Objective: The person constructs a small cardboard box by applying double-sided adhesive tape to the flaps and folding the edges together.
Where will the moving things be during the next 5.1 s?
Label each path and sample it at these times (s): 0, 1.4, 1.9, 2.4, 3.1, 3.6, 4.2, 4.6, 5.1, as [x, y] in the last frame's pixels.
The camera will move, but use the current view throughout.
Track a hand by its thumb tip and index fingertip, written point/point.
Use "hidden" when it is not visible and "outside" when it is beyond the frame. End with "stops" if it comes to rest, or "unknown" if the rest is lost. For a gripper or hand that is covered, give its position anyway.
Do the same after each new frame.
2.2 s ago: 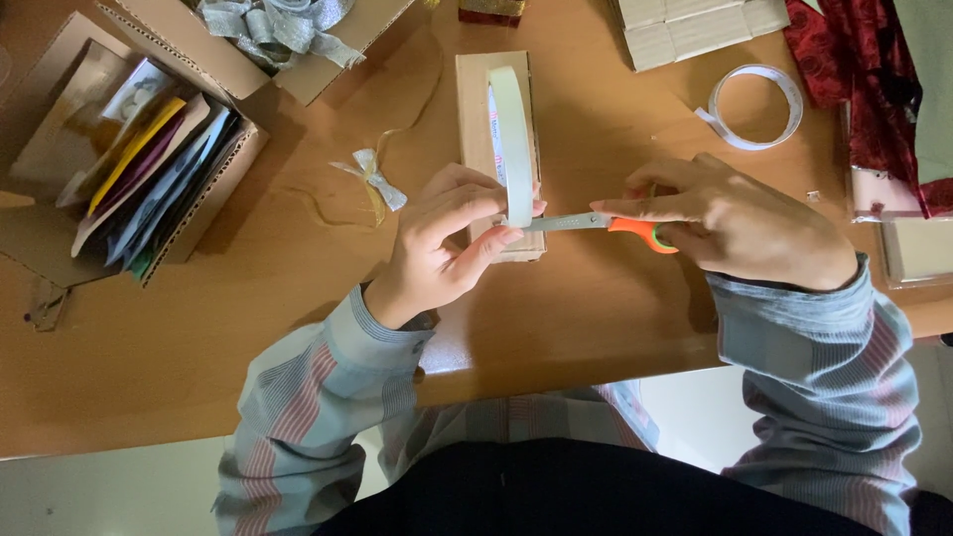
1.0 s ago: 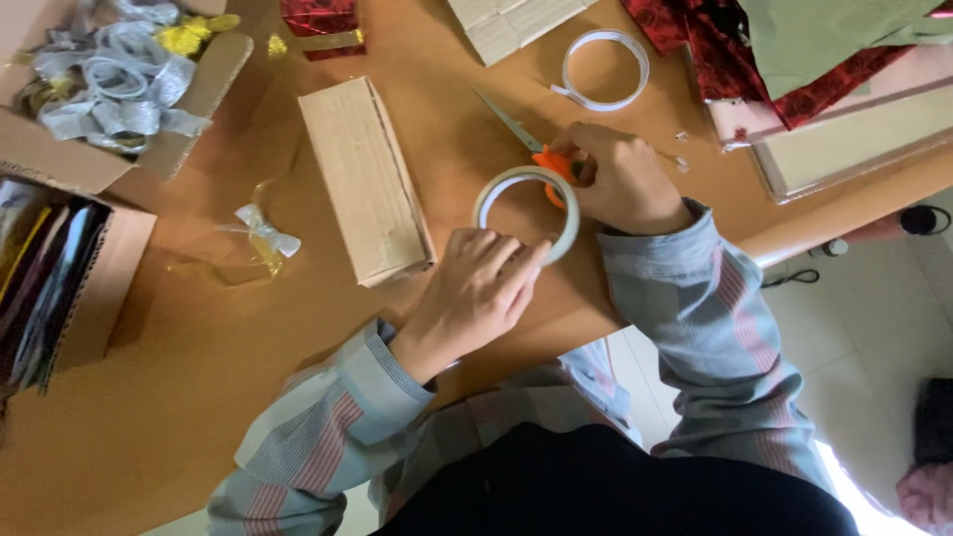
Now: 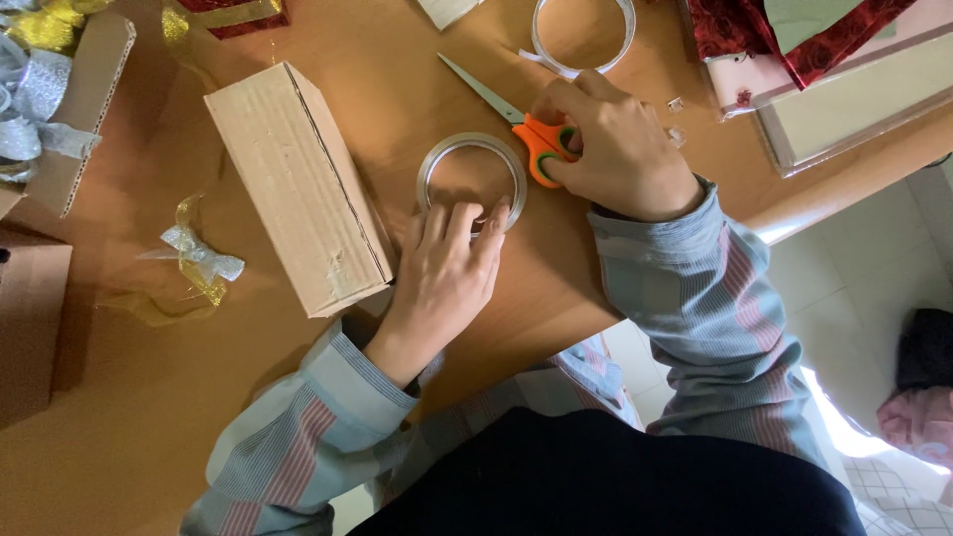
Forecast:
roll of clear tape: [472, 183] hidden [507, 167] stops
long narrow cardboard box: [298, 189] [298, 189] [346, 173] [343, 173] stops
left hand: [489, 235]/[502, 206] [439, 288]/[419, 245] [398, 290]/[385, 268] [394, 284]/[394, 269] [395, 278]/[390, 252] [395, 278]/[389, 265] [398, 278]/[390, 263] [398, 280]/[394, 267] [400, 276]/[403, 275]
right hand: [562, 155]/[537, 123] [444, 228]/[432, 222] [421, 289]/[406, 277] [408, 283]/[401, 257] [407, 283]/[401, 266] [411, 280]/[401, 259] [415, 276]/[405, 276] stops

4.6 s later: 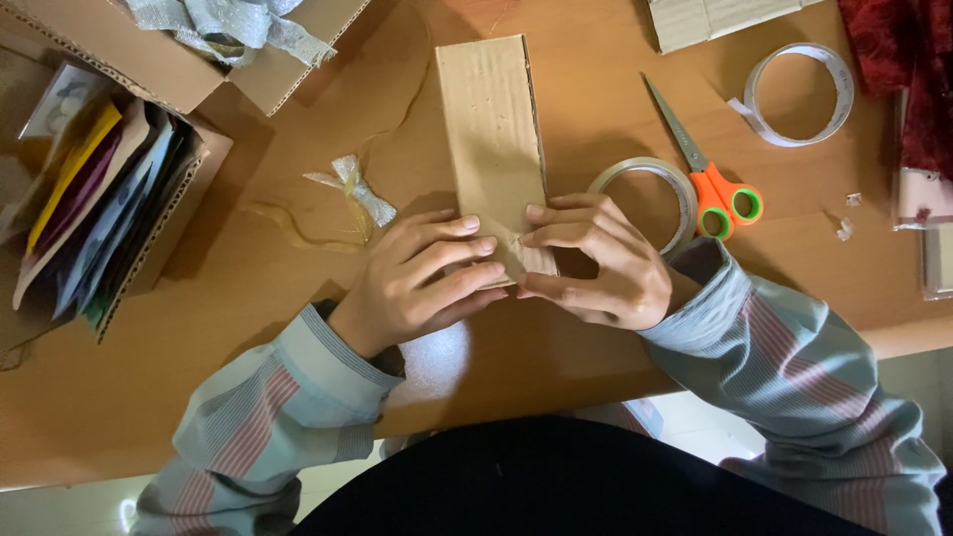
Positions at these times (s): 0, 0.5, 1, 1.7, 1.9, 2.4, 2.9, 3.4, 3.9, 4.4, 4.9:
long narrow cardboard box: [494, 159] [496, 159] [496, 157] [496, 159] [495, 158] [492, 158] [494, 160] [495, 158] [494, 159] [491, 162] [497, 179]
left hand: [504, 286]/[503, 271] [504, 282]/[507, 282] [503, 278]/[518, 283] [507, 284]/[521, 283] [506, 286]/[520, 282] [505, 286]/[516, 282] [504, 286]/[515, 283] [506, 288]/[517, 284] [510, 289]/[515, 280] [507, 287]/[506, 256] [510, 294]/[509, 261]
right hand: [533, 292]/[518, 287] [532, 291]/[517, 286] [535, 292]/[523, 287] [531, 289]/[529, 287] [533, 290]/[522, 285] [534, 288]/[522, 285] [529, 288]/[520, 286] [530, 290]/[519, 286] [529, 289]/[521, 282] [524, 285]/[520, 267] [518, 304]/[516, 279]

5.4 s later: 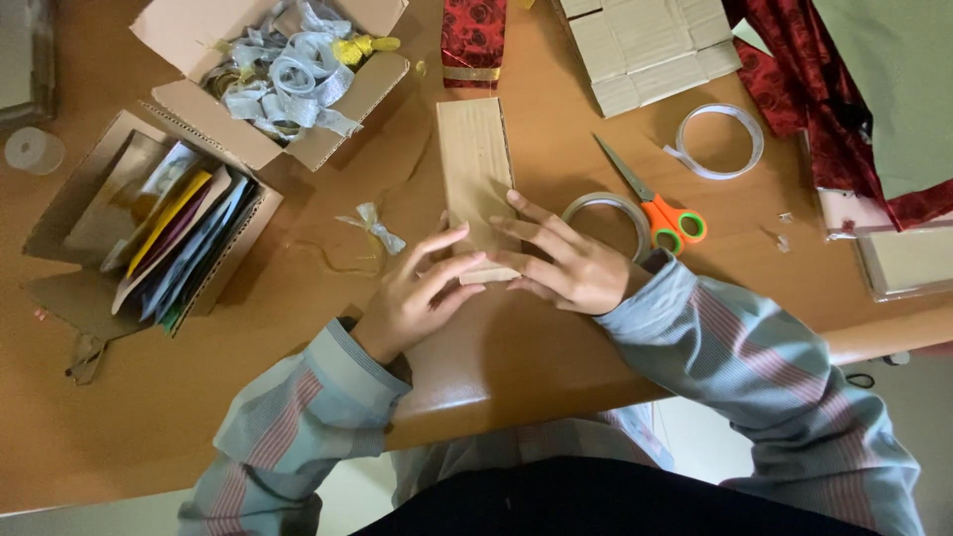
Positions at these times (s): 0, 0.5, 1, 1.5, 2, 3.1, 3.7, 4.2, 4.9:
long narrow cardboard box: [478, 191] [493, 254] [491, 290] [489, 266] [498, 258] stops
left hand: [479, 286]/[480, 259] [501, 347]/[474, 294] [511, 348]/[478, 294] [525, 337]/[496, 289] [516, 335]/[501, 295] [514, 343]/[508, 306] [508, 308]/[494, 291] [510, 344]/[503, 300] [507, 351]/[504, 311]
right hand: [505, 284]/[494, 260] [519, 346]/[509, 276] [548, 351]/[513, 295] [524, 364]/[505, 312] [530, 351]/[514, 294] [533, 349]/[520, 291] [524, 335]/[528, 260] [529, 351]/[516, 300] [520, 336]/[510, 316]

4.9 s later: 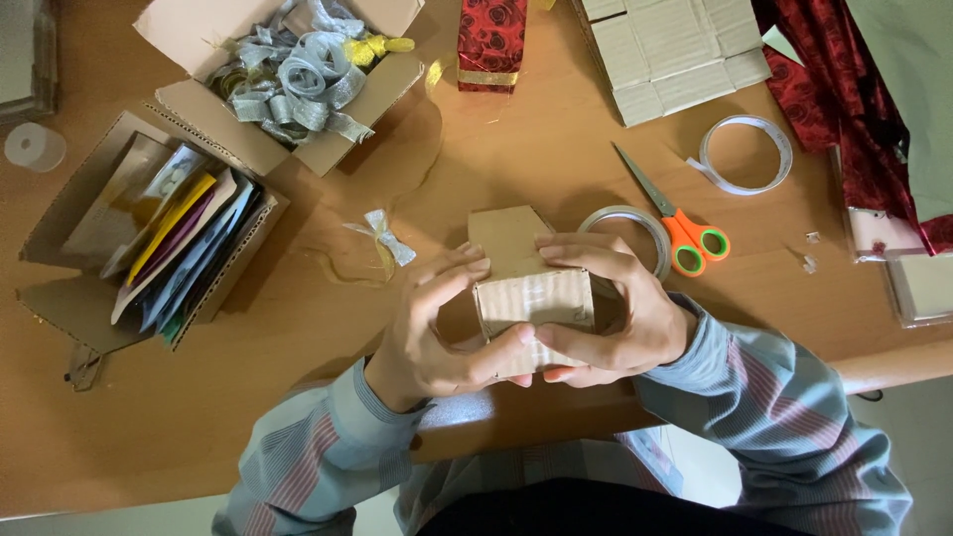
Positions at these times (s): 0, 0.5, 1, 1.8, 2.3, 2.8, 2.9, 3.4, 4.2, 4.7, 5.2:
long narrow cardboard box: [527, 283] [530, 294] [524, 295] [516, 261] [512, 248] [502, 231] [501, 228] [496, 225] [494, 223] [493, 223] [480, 213]
left hand: [535, 386]/[534, 342] [530, 394]/[532, 365] [526, 404]/[532, 384] [519, 355]/[499, 328] [516, 336]/[492, 283] [507, 324]/[493, 292] [507, 321]/[493, 288] [508, 315]/[487, 299] [504, 313]/[496, 304] [503, 317]/[489, 304] [497, 311]/[496, 298]
right hand: [549, 367]/[538, 345] [548, 386]/[543, 349] [546, 392]/[535, 360] [537, 352]/[539, 287] [527, 333]/[536, 266] [520, 323]/[523, 278] [519, 321]/[522, 277] [514, 323]/[514, 293] [518, 316]/[515, 296] [517, 315]/[514, 300] [513, 306]/[507, 301]

